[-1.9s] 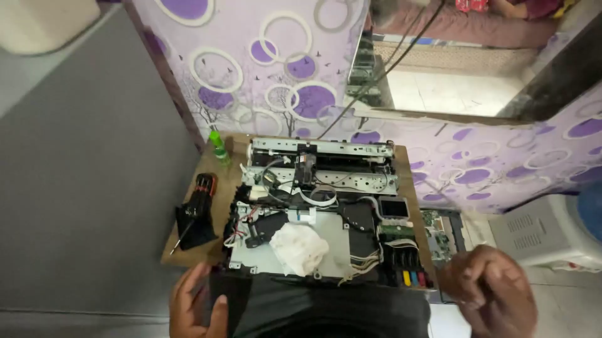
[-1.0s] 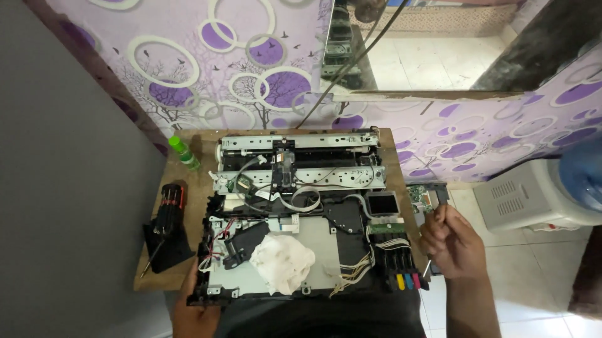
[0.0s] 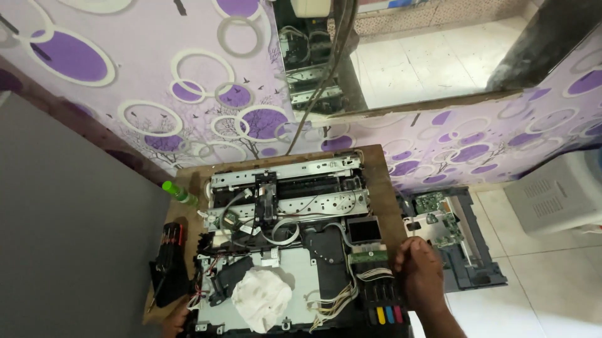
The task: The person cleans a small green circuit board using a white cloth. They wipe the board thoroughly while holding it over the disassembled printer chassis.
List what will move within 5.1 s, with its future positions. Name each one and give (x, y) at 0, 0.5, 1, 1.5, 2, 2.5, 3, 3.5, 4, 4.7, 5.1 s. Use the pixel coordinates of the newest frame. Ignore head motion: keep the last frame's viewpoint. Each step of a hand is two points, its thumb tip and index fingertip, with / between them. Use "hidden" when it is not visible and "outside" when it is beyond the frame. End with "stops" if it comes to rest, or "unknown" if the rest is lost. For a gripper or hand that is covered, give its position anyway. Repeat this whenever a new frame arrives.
thin translucent plastic strip: hidden hidden hidden hidden hidden hidden (409, 213) (416, 214) (376, 217) (240, 205) (149, 197)
left hand: (195, 289)/(194, 305) (191, 305)/(193, 289) (186, 331)/(188, 298) (194, 324)/(193, 294) (212, 323)/(205, 294) (226, 334)/(209, 292) outside/(204, 301) outside/(159, 290) (123, 299)/(121, 277) (155, 313)/(171, 301) (152, 240)/(171, 223)
right hand: (413, 241)/(405, 253) (409, 244)/(401, 254) (414, 247)/(407, 256) (416, 243)/(406, 252) (400, 244)/(390, 247) (404, 245)/(395, 248) (406, 244)/(399, 248) (417, 238)/(406, 242) (412, 244)/(409, 250) (223, 245)/(175, 223) (206, 259)/(210, 233)

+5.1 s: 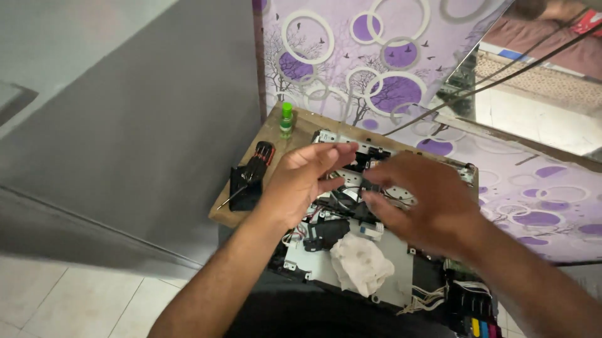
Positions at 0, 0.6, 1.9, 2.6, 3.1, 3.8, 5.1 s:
thin translucent plastic strip: (352, 113) (346, 97) (319, 94) (327, 93) (333, 94) (336, 109) hidden
left hand: (336, 154)/(347, 147) (343, 125)/(346, 117) (310, 159)/(307, 158) (312, 158)/(311, 154) (313, 161)/(311, 156) (313, 162)/(313, 159) (309, 159)/(309, 152)
right hand: (366, 198)/(364, 175) (328, 131)/(329, 143) (311, 145)/(311, 144) (313, 148)/(312, 147) (314, 147)/(315, 148) (312, 154)/(310, 152) (550, 269)/(549, 261)

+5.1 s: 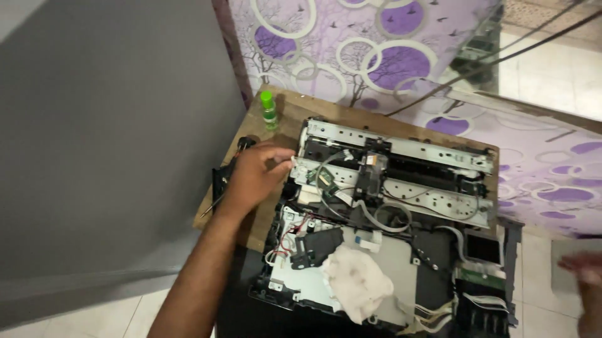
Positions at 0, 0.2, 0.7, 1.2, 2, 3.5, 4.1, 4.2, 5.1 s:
left hand: (293, 163)/(294, 153) (267, 175)/(278, 148) (244, 235)/(266, 200) (246, 231)/(271, 193) (260, 229)/(276, 195) (267, 220)/(274, 196) (268, 224)/(275, 199) (264, 224)/(275, 199) (271, 232)/(281, 209)
right hand: (578, 265)/(577, 254) (593, 305)/(584, 301) (594, 316)/(550, 254) (572, 303)/(515, 241) (559, 297)/(509, 242) (552, 284)/(507, 238) (550, 280)/(502, 233) stops

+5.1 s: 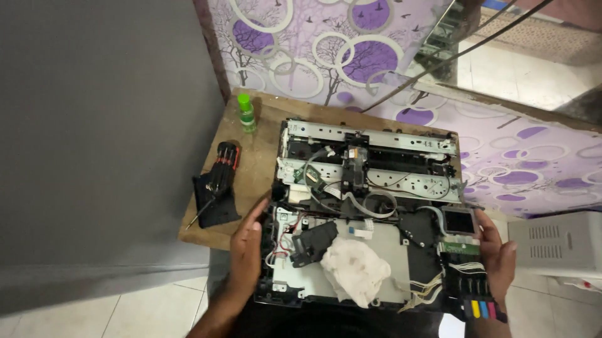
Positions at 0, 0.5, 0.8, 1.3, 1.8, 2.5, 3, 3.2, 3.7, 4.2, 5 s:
small green circuit board: (311, 176) (311, 176) (311, 176) (311, 176) (311, 176) (311, 176) (311, 176) hidden hidden hidden (345, 196)
left hand: (258, 223)/(265, 201) (256, 220)/(262, 199) (265, 194)/(268, 174) (307, 162)/(315, 138) (338, 181)/(356, 155) (301, 263)/(325, 248) (322, 227)/(330, 204) (327, 220)/(330, 197) (331, 211)/(323, 205) (345, 161)/(344, 160) (340, 161)/(346, 159)
right hand: (514, 242)/(473, 210) (507, 237)/(475, 212) (514, 241)/(476, 212) (515, 240)/(473, 210) (513, 239)/(472, 210) (505, 239)/(478, 213) (408, 247)/(409, 211) (362, 226)/(363, 206) (355, 203)/(358, 197) (372, 206)/(355, 172) (381, 197)/(368, 191)

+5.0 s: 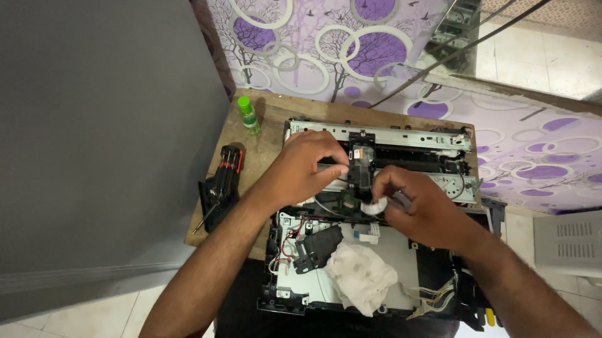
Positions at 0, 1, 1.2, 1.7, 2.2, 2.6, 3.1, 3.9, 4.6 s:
white cloth: (361, 277) (361, 277) (361, 277) (370, 276) (385, 288) (388, 295) (389, 284) (442, 324) (452, 304)
small green circuit board: (351, 200) (364, 231) (364, 230) (360, 232) (369, 238) stops
left hand: (344, 165)/(350, 162) (293, 182)/(300, 169) (269, 197)/(274, 184) (348, 310)/(359, 274) (372, 290)/(362, 282) (376, 282)/(373, 289) (382, 288)/(376, 288) (378, 294)/(372, 239) (359, 251)/(370, 216)
right hand: (388, 202)/(374, 196) (390, 260)/(383, 240) (385, 259)/(380, 234) (380, 254)/(383, 237) (433, 275)/(406, 228) (408, 305)/(421, 241) (388, 306)/(393, 270) (440, 330)/(449, 326) (447, 303)/(454, 298)

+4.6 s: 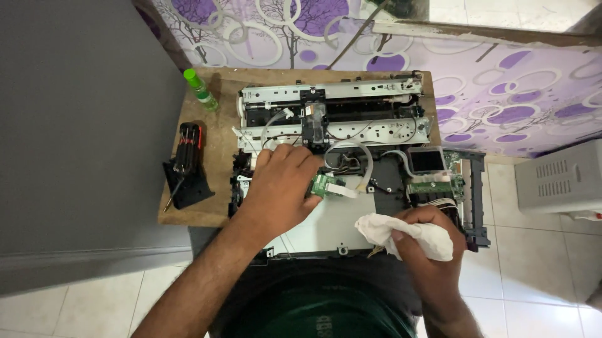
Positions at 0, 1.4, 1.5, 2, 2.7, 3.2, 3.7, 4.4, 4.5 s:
white cloth: (406, 235) (361, 222) (361, 223) (349, 222) (346, 223) (347, 222) (381, 213) stops
small green circuit board: (323, 185) (332, 215) (335, 216) (331, 214) (332, 214) (335, 214) stops
left hand: (318, 201)/(322, 165) (335, 226)/(335, 200) (331, 234)/(340, 198) (323, 233)/(338, 198) (326, 229)/(339, 197) (326, 229)/(340, 198) (343, 225)/(329, 194) (349, 234)/(331, 193) (351, 234)/(331, 193)
right hand: (396, 231)/(401, 226) (352, 226)/(363, 207) (349, 224)/(354, 205) (355, 230)/(338, 219) (357, 221)/(340, 214) (363, 225)/(339, 214) (374, 211)/(371, 204) (384, 213)/(372, 209) (385, 210)/(369, 204)

